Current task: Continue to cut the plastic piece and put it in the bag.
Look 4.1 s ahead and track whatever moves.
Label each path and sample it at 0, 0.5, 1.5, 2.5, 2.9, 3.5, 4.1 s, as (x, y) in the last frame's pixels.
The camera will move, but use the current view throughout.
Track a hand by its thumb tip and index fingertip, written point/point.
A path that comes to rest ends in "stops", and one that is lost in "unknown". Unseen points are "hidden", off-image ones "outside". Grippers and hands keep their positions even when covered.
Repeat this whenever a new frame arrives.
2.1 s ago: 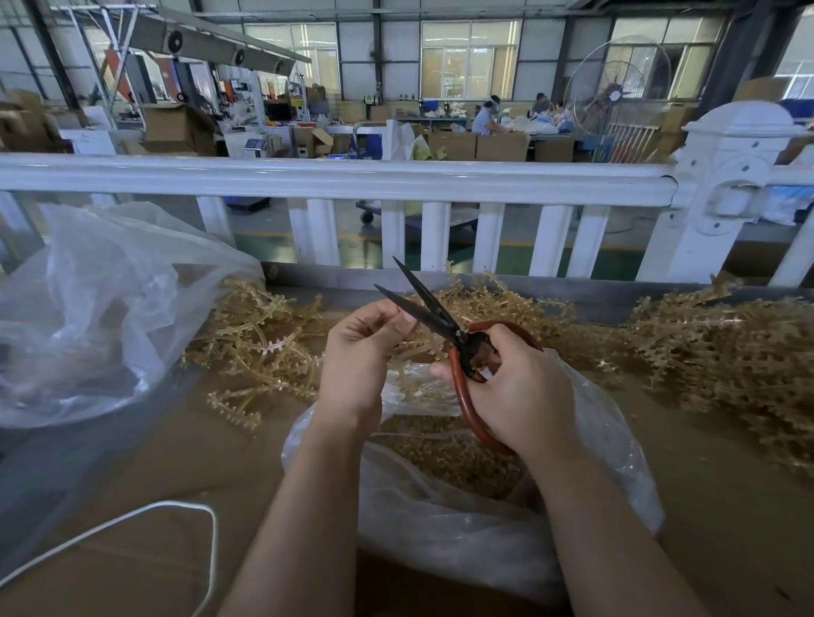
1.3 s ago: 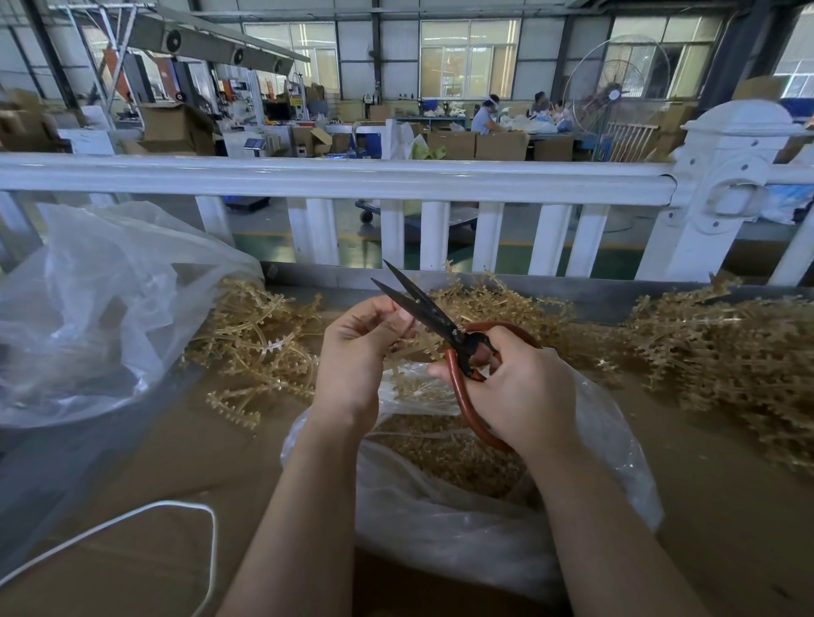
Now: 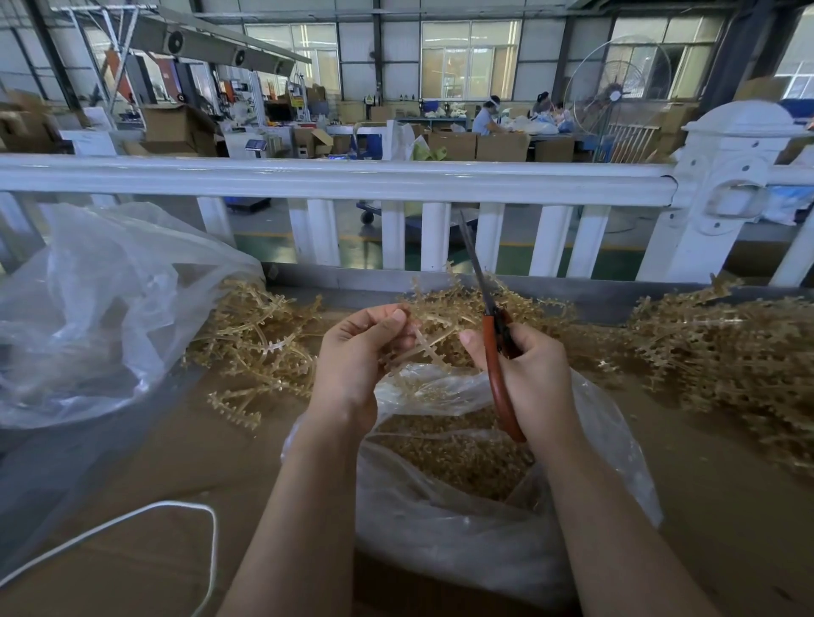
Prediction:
red-handled scissors: (495, 321) (536, 303) (545, 298) (452, 342) (451, 341) (466, 328) (468, 324)
gold plastic sprig: (432, 333) (458, 334) (447, 313) (420, 310) (419, 309) (426, 299) (434, 319)
left hand: (402, 319)/(411, 316) (417, 312)/(426, 329) (425, 330)/(430, 326) (406, 323)/(408, 329) (408, 318)/(416, 321) (406, 319)/(412, 319) (423, 318)/(428, 327)
right hand: (461, 331)/(474, 354) (494, 318)/(488, 335) (513, 307)/(499, 328) (420, 373)/(461, 358) (423, 369)/(461, 365) (432, 344)/(453, 366) (443, 348)/(449, 351)

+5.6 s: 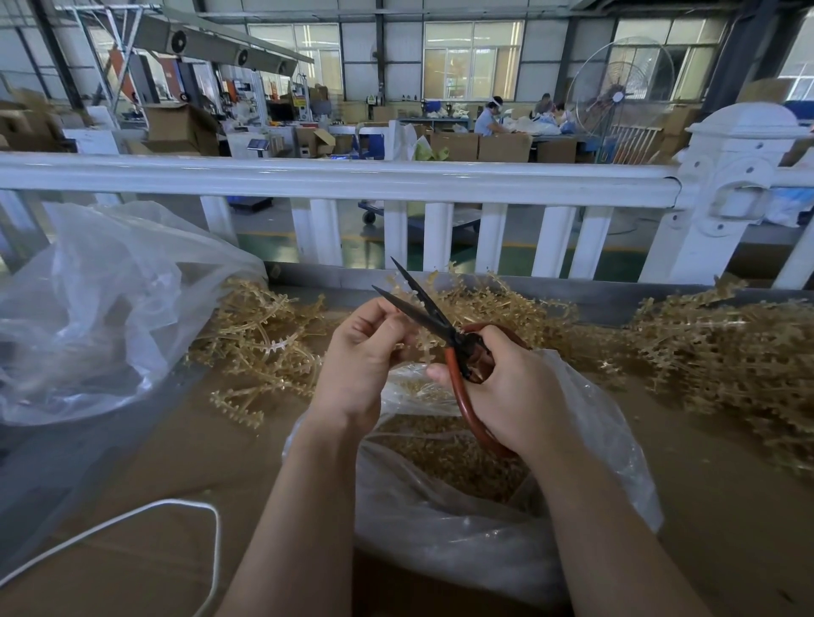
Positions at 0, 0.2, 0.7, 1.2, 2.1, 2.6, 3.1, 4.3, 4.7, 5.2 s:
gold plastic sprig: (427, 323) (427, 324) (426, 325) (419, 328) (425, 333) (438, 335) (427, 340) (424, 353) stops
right hand: (427, 366)/(461, 356) (428, 368)/(462, 362) (427, 367)/(463, 357) (432, 365)/(465, 357) (440, 363)/(456, 353) (446, 357)/(463, 356) (450, 358)/(463, 355) (448, 357)/(481, 362) (452, 358)/(481, 370) (452, 357)/(466, 362)

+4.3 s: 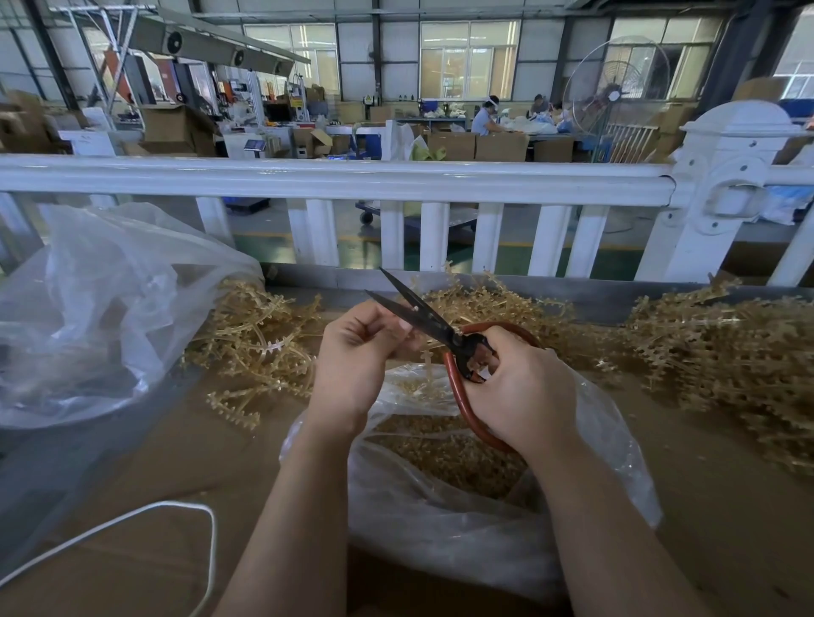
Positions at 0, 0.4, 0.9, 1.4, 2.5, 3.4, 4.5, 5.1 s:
red-handled scissors: (457, 343) (456, 343) (457, 342) (493, 326) (504, 317) (499, 324) (506, 320) (540, 303)
gold plastic sprig: (420, 354) (419, 354) (420, 355) (401, 321) (276, 346) hidden hidden hidden
gold plastic sprig: hidden hidden hidden hidden hidden hidden (419, 315) (471, 307)
left hand: (402, 325)/(411, 329) (404, 322)/(415, 329) (408, 321)/(412, 328) (383, 309)/(392, 304) (268, 352)/(277, 344) (446, 379)/(443, 332) (428, 306)/(426, 282) (424, 310)/(427, 293)
right hand: (444, 357)/(476, 362) (447, 358)/(477, 370) (448, 357)/(462, 362) (472, 333)/(479, 345) (484, 327)/(488, 340) (486, 329)/(491, 358) (488, 326)/(494, 354) (499, 317)/(499, 338)

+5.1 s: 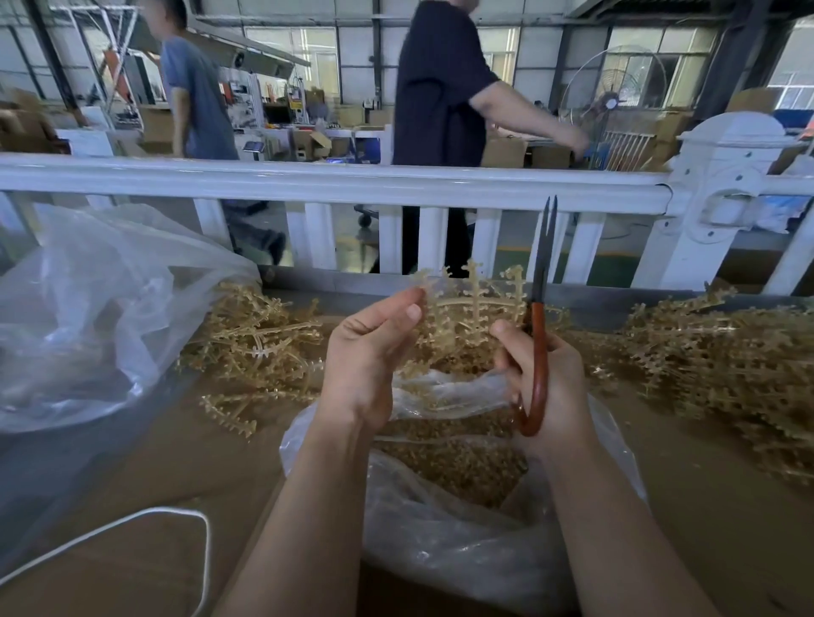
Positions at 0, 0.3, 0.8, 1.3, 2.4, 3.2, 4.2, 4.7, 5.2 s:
red-handled scissors: (537, 309) (535, 308) (533, 310) (529, 305) (499, 309) (494, 308) (500, 308) (510, 307) (494, 311)
gold plastic sprig: (468, 312) (465, 323) (452, 332) (453, 352) (435, 332) stops
left hand: (422, 315)/(424, 297) (456, 342)/(435, 325) (432, 337)/(426, 323) (411, 304)/(442, 344) (463, 360)/(456, 358) (445, 344)/(446, 355) (437, 347)/(435, 344) (431, 356)/(419, 336) (441, 348)/(425, 332)
right hand: (496, 322)/(496, 344) (488, 321)/(488, 343) (498, 315)/(482, 331) (486, 334)/(486, 314) (455, 342)/(463, 328) (448, 361)/(460, 339) (452, 352)/(467, 337) (462, 334)/(472, 335) (445, 351)/(465, 344)

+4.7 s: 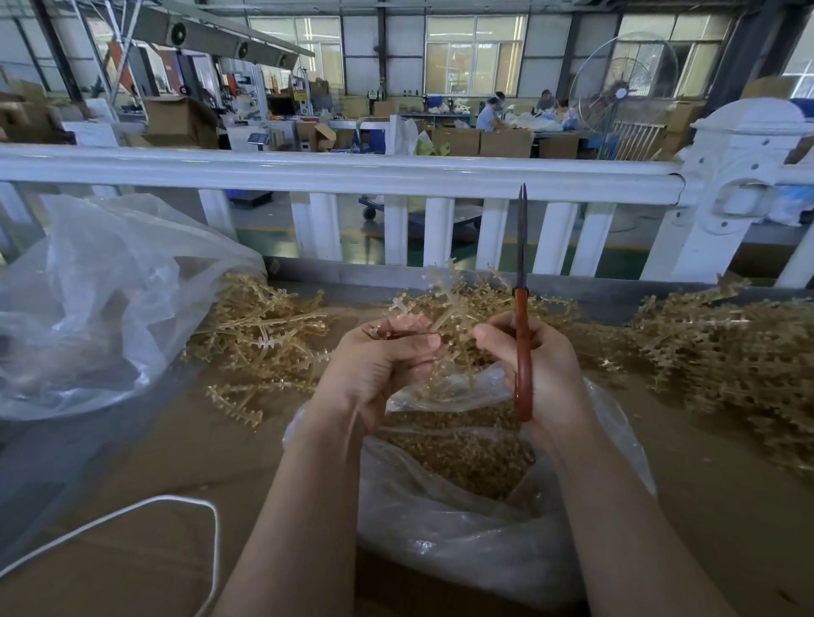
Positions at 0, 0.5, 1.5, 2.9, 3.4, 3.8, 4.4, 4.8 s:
red-handled scissors: (521, 298) (505, 302) (522, 295) (466, 348) stops
gold plastic sprig: (445, 321) (446, 324) (449, 322) (388, 308) (383, 299) (382, 300) (387, 308) (387, 307)
left hand: (441, 347)/(429, 327) (451, 339)/(434, 323) (466, 338)/(461, 340) (417, 331)/(417, 320) (415, 331)/(410, 318) stops
right hand: (473, 326)/(483, 326) (456, 342)/(475, 335) (469, 333)/(488, 326) (432, 382)/(461, 358) (436, 378)/(460, 361) (436, 378)/(460, 364) (433, 378)/(456, 354) (433, 376)/(459, 361)

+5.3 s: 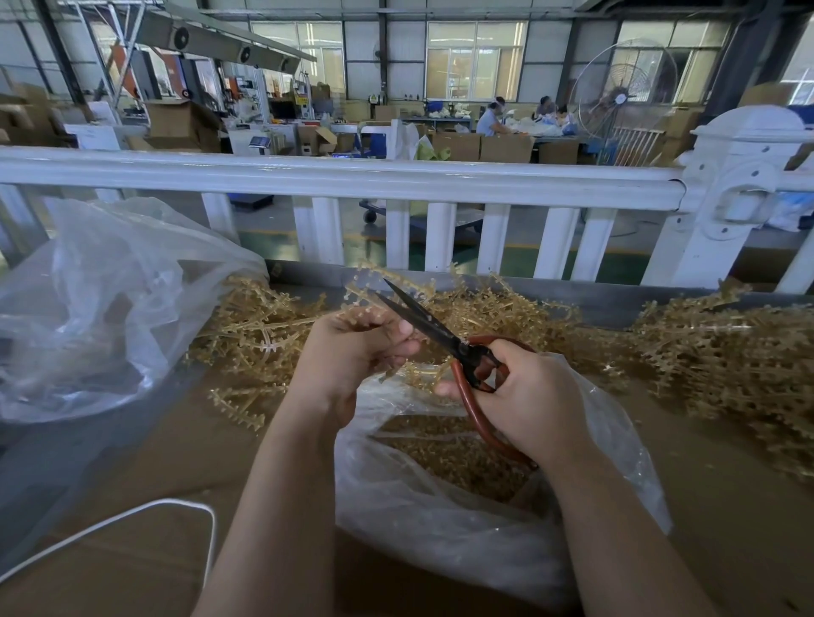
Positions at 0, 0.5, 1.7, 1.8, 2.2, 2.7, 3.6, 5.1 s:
gold plastic sprig: (393, 313) (396, 317) (400, 315) (400, 314) (412, 316) (417, 324) (418, 332) (425, 337)
left hand: (414, 329)/(412, 329) (412, 336)/(409, 333) (418, 331)/(413, 326) (419, 336)/(409, 326) (417, 338)/(404, 324) (419, 344)/(411, 320) (412, 329)/(414, 335) (432, 332)/(425, 335)

